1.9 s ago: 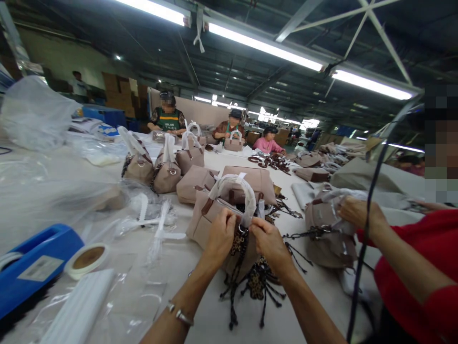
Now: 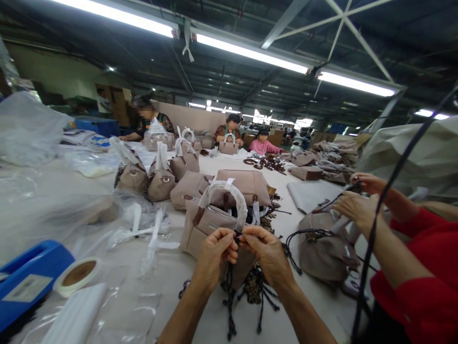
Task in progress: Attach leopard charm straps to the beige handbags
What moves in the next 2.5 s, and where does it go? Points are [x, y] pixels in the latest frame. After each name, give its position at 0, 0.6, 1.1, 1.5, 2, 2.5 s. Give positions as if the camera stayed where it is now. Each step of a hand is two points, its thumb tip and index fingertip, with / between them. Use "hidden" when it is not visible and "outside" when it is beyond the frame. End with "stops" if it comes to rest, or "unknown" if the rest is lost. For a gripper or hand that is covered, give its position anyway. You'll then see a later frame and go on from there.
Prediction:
leopard charm with braided strap: [230, 277] [230, 277] [231, 277] [230, 277] [227, 279] [226, 248]
left hand: [235, 234]/[233, 238] [235, 232]/[235, 239] [235, 233]/[235, 240] [236, 237]/[235, 244] [237, 244]/[239, 254] [210, 234]/[213, 230]
right hand: [246, 234]/[245, 233] [239, 237]/[244, 240] [239, 238]/[245, 240] [240, 242]/[245, 241] [238, 247]/[247, 243] [245, 244]/[247, 222]

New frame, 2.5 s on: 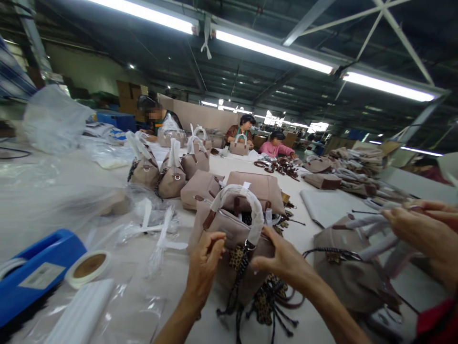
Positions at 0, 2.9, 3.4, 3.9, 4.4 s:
beige handbag with wrapped handles: [227, 239] [222, 167] stops
beige handbag with wrapped handles: [199, 189] hidden [204, 225] [192, 249] [196, 258]
left hand: [223, 241]/[225, 237] [190, 229]/[193, 228] [189, 237]/[197, 220] [202, 198]/[195, 201] [240, 203]/[232, 205]

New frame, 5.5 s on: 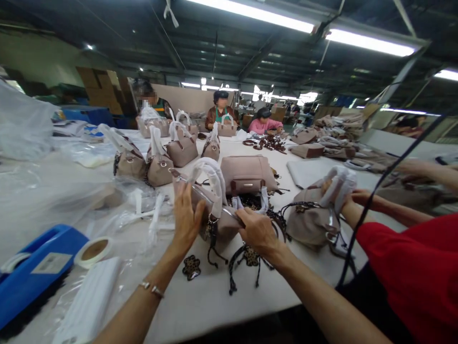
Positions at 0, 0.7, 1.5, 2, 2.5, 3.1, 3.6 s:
beige handbag with wrapped handles: [208, 210] [205, 227] [200, 218] [204, 218] [200, 212] stops
leopard charm with braided strap: [211, 229] [211, 229] [211, 229] [211, 229] [202, 240] [200, 231] [202, 220]
white wrapping strip: hidden hidden hidden [166, 200] [181, 208] [169, 216] [168, 230]
left hand: [202, 194]/[190, 177] [159, 233]/[154, 225] unknown

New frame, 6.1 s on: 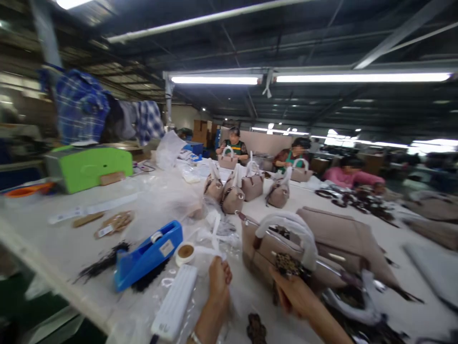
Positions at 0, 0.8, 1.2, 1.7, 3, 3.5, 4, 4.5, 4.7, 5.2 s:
beige handbag with wrapped handles: [286, 258] [286, 258] [286, 258] [286, 258] [286, 258] [281, 264] [285, 263] [296, 270] [293, 269] [284, 248]
leopard charm with braided strap: [288, 265] [287, 278] [285, 277] [290, 285] [302, 302] [307, 284] [314, 287] [299, 272] [295, 275] [304, 275]
white wrapping strip: [208, 251] [210, 251] [210, 250] [210, 255] [226, 251] stops
left hand: [225, 251]/[222, 263] [235, 253]/[227, 260] [235, 255]/[228, 261] [233, 257]/[228, 263] [303, 312]/[302, 334] [307, 289]/[300, 272] [318, 290]/[308, 281] [308, 282]/[305, 274] [307, 284]/[302, 275] [305, 266]/[302, 264]
right hand: [274, 260]/[275, 291] [252, 293]/[255, 290] [253, 291]/[256, 296] [258, 304]/[264, 311] [304, 294]/[296, 288] [336, 287]/[325, 282] [333, 278]/[330, 277] [328, 278]/[319, 280] [322, 285]/[318, 290] [326, 281]/[324, 288]

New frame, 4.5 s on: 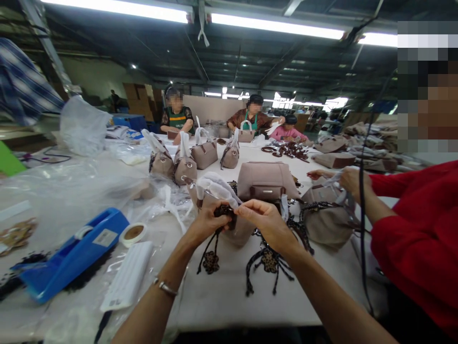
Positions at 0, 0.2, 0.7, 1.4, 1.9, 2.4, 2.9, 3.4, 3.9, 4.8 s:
beige handbag with wrapped handles: [224, 212] [224, 213] [221, 202] [219, 199] [219, 199] [217, 197] [217, 198] stops
leopard charm with braided strap: [225, 213] [224, 216] [234, 213] [232, 209] [231, 208] [230, 207] [232, 211] [233, 210] [236, 208] [234, 218]
left hand: [233, 217]/[233, 212] [232, 218]/[232, 214] [234, 207]/[235, 206] [234, 202]/[235, 200] [234, 205]/[232, 201] [233, 208]/[232, 203] [231, 203]/[231, 206] [232, 207]/[233, 204] [231, 210]/[235, 211] [234, 211]/[237, 211]
right hand: [240, 209]/[238, 213] [239, 215]/[239, 219] [247, 211]/[246, 216] [251, 206]/[248, 210] [247, 205]/[244, 209] [239, 208]/[238, 207] [235, 206]/[232, 204] [238, 202]/[239, 207] [241, 207]/[241, 211] [244, 211]/[243, 214]

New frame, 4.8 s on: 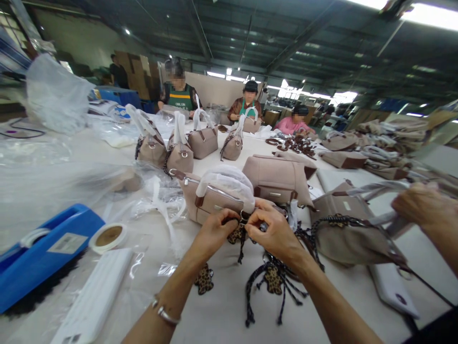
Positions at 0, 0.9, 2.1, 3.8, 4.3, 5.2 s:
beige handbag with wrapped handles: [215, 203] [215, 202] [214, 204] [212, 205] [222, 217] [222, 217]
leopard charm with braided strap: [238, 232] [241, 232] [241, 233] [246, 226] [242, 210] [242, 210]
left hand: [238, 223]/[241, 221] [237, 218]/[239, 222] [235, 218]/[238, 219] [238, 203]/[242, 206] [259, 222]/[274, 212] [273, 211]/[269, 219]
right hand: [252, 225]/[251, 230] [246, 220]/[244, 225] [247, 222]/[249, 229] [249, 203]/[247, 204] [272, 195]/[267, 202] [286, 199]/[278, 200]

